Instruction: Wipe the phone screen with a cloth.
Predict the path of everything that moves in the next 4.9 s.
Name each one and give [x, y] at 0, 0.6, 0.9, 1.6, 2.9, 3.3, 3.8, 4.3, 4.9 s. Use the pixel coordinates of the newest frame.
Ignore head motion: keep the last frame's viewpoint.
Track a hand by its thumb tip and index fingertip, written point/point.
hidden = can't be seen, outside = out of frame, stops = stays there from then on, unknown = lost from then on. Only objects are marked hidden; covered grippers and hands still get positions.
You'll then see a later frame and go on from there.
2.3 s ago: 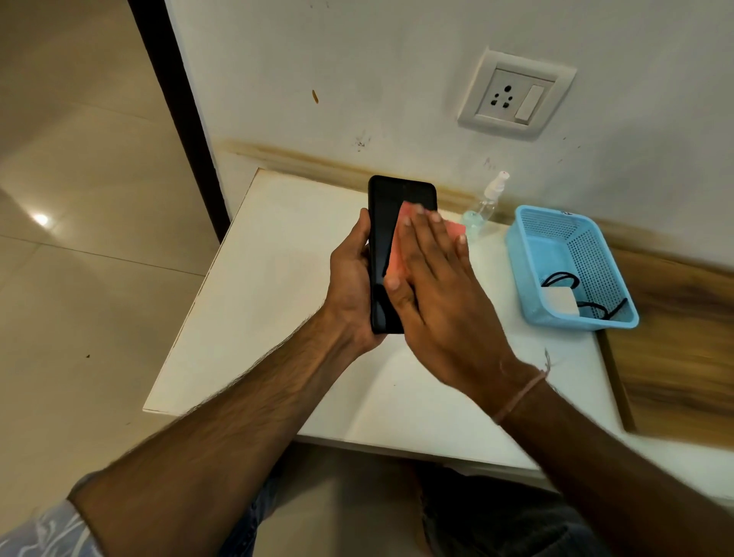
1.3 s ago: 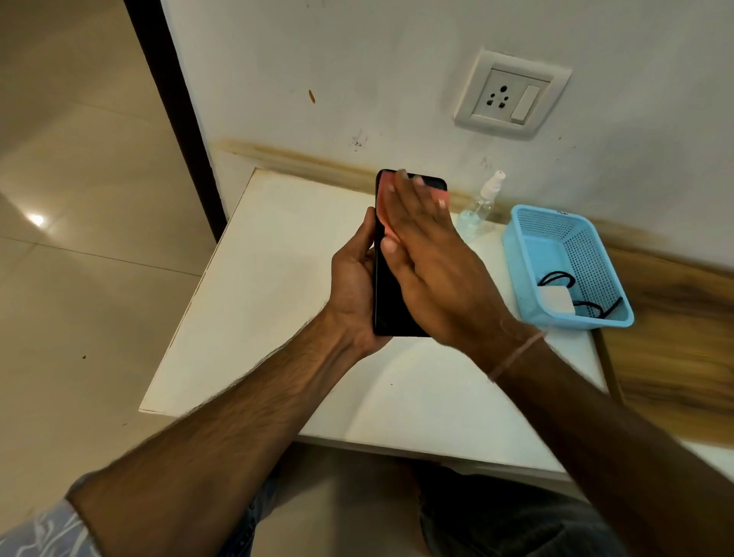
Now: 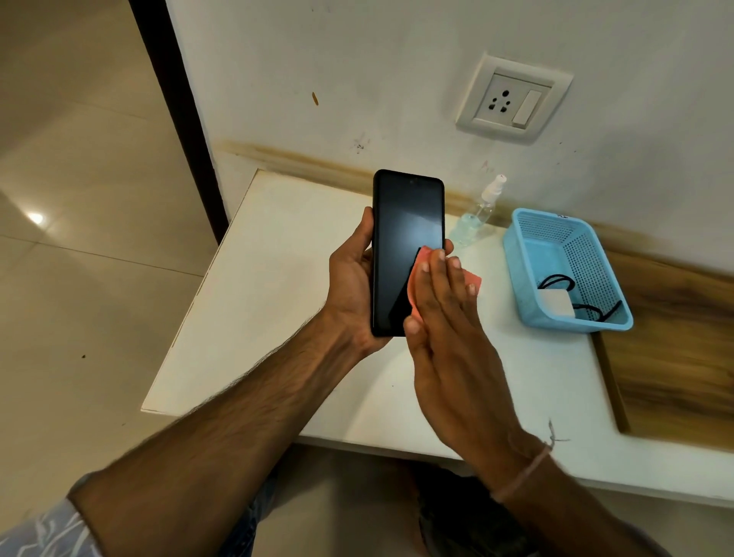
orange-pink cloth: [442, 287] [444, 307] [436, 301] [440, 324] [439, 322] [441, 312] [450, 266] [435, 329] [441, 275]
right hand: [410, 318]/[422, 264] [428, 336]/[429, 285] [405, 331]/[421, 276] [420, 353]/[424, 302] [425, 349]/[422, 304] [437, 330]/[426, 282] [440, 291]/[433, 250] [430, 352]/[417, 306] [434, 294]/[426, 253]

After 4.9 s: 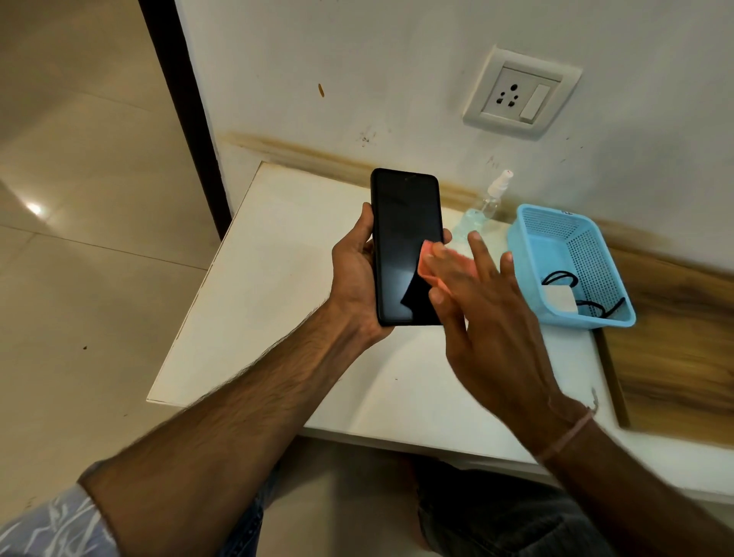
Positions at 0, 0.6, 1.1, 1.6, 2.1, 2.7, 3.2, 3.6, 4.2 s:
orange-pink cloth: [448, 269] [449, 290] [448, 270] [444, 319] [450, 243] [436, 330] [449, 241] [441, 312] [421, 320]
right hand: [441, 287]/[434, 246] [443, 310]/[434, 266] [441, 295]/[434, 253] [436, 341]/[427, 294] [443, 265]/[441, 221] [425, 355]/[420, 307] [440, 258]/[439, 213] [431, 337]/[427, 289] [422, 354]/[401, 294]

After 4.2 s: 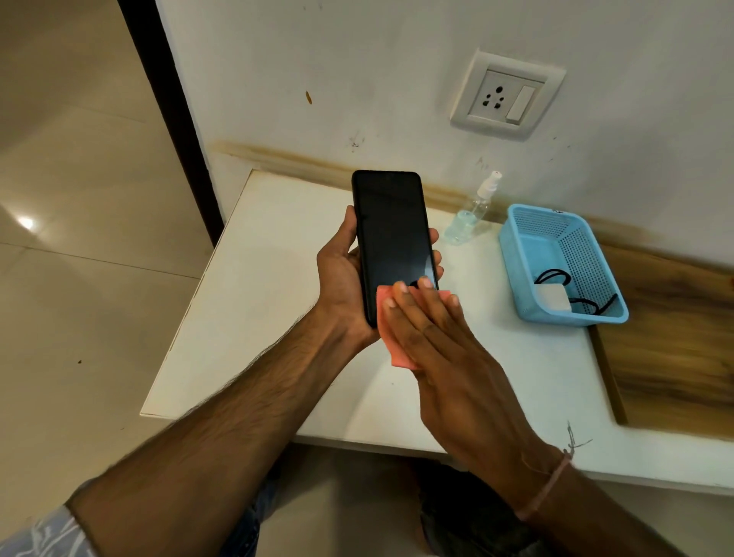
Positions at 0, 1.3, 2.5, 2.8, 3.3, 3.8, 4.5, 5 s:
black smartphone: [396, 249] [397, 250] [397, 261] [402, 267] [399, 260] [400, 259] [397, 259] [390, 252]
orange-pink cloth: [413, 324] [415, 258] [409, 293] [402, 299] [416, 292] [419, 290] [397, 301] [405, 304]
left hand: [368, 207]/[430, 225] [367, 210]/[420, 230] [372, 219]/[421, 240] [378, 222]/[425, 244] [374, 219]/[422, 238] [376, 217]/[424, 238] [376, 215]/[421, 238] [366, 213]/[415, 235]
right hand: [416, 358]/[393, 299] [406, 284]/[407, 244] [411, 315]/[402, 290] [389, 318]/[387, 289] [393, 323]/[397, 287] [405, 314]/[405, 284] [395, 324]/[385, 300] [401, 330]/[389, 302]

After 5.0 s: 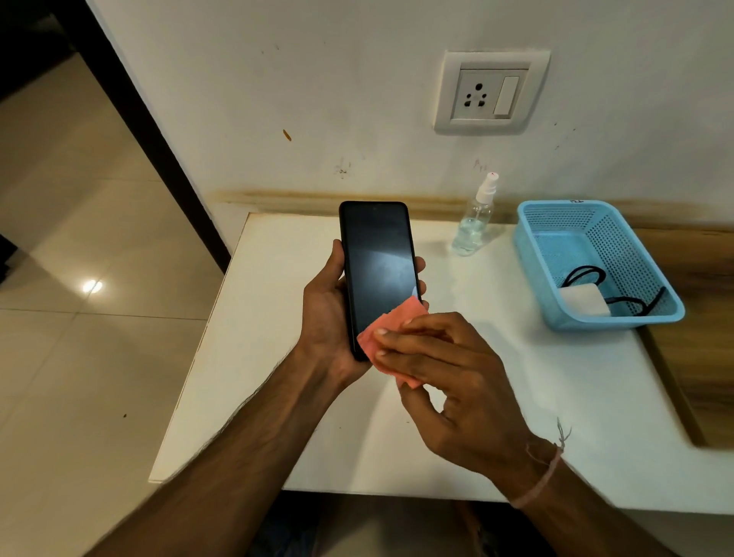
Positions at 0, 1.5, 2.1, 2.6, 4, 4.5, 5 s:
black smartphone: [381, 280] [425, 316] [388, 299] [376, 283] [409, 314] [409, 310] [424, 322]
orange-pink cloth: [398, 339] [438, 235] [389, 317] [377, 348] [399, 253] [448, 248] [424, 249]
left hand: [347, 244]/[408, 257] [395, 273]/[434, 277] [353, 258]/[411, 279] [342, 248]/[408, 270] [384, 278]/[421, 271] [372, 270]/[423, 275] [390, 276]/[437, 279]
right hand: [396, 369]/[381, 338] [403, 261]/[430, 208] [346, 368]/[366, 294] [340, 399]/[354, 321] [374, 281]/[380, 228] [428, 260]/[448, 211] [403, 275]/[404, 225]

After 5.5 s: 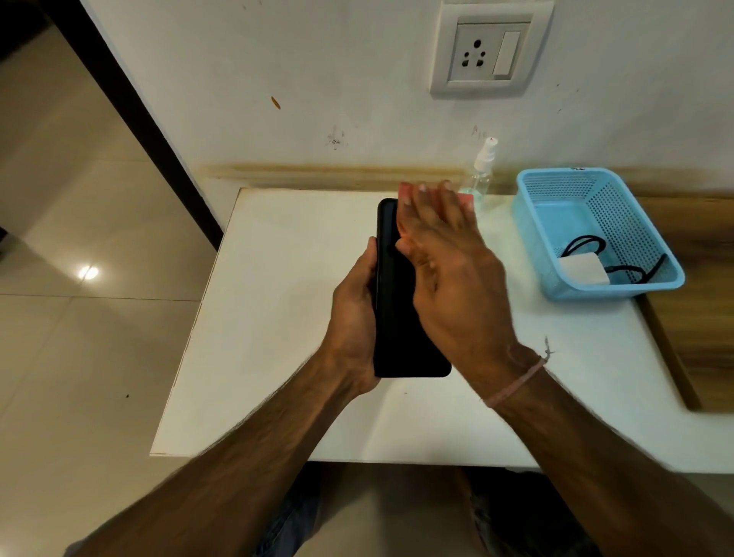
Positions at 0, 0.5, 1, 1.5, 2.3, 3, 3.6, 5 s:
black smartphone: [414, 287] [410, 285] [411, 281] [385, 269] [397, 278] [406, 290] stops
orange-pink cloth: [434, 216] [454, 209] [457, 205] [420, 240] [417, 253] [405, 232] [428, 224] [404, 239]
left hand: [381, 247]/[427, 250] [373, 244]/[431, 253] [370, 242]/[430, 252] [343, 231]/[399, 239] [358, 237]/[412, 250] [374, 243]/[422, 251] [375, 242]/[421, 262] [375, 244]/[422, 255]
right hand: [410, 240]/[407, 194] [448, 224]/[449, 185] [454, 216]/[458, 180] [411, 270]/[411, 230] [403, 281]/[396, 240] [388, 266]/[377, 224] [410, 247]/[408, 207] [399, 271]/[380, 232]

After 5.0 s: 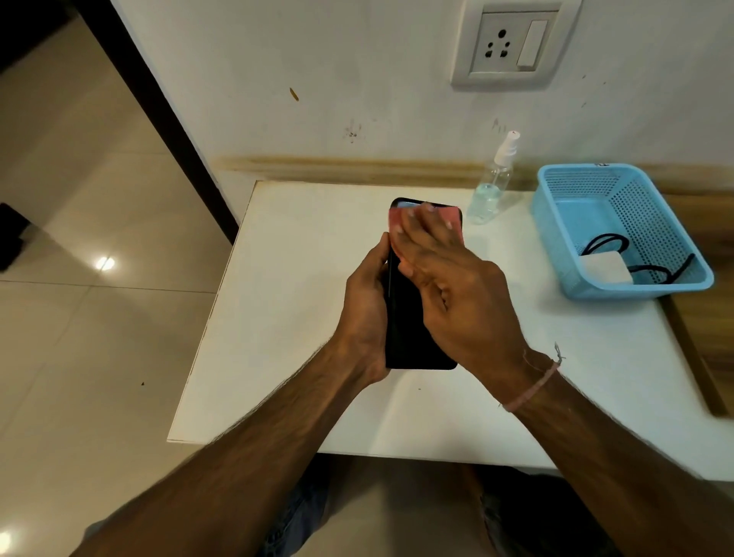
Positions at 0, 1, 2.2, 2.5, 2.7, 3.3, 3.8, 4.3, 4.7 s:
black smartphone: [423, 284] [363, 251] [404, 261] [404, 259] [403, 260] [395, 250] [397, 252] [389, 246] [399, 255]
orange-pink cloth: [423, 233] [367, 318] [406, 330] [397, 262] [384, 190] [405, 335] [380, 195] [398, 323] [386, 194]
left hand: [393, 238]/[440, 250] [331, 215]/[393, 227] [370, 227]/[436, 243] [369, 224]/[430, 232] [368, 222]/[414, 217] [356, 214]/[428, 228] [356, 214]/[407, 210] [349, 210]/[422, 223] [363, 214]/[412, 213]
right hand: [416, 266]/[399, 225] [359, 363]/[353, 310] [410, 391]/[381, 311] [404, 311]/[369, 246] [392, 218]/[355, 161] [423, 415]/[380, 315] [386, 244]/[350, 189] [411, 388]/[373, 315] [385, 222]/[354, 161]

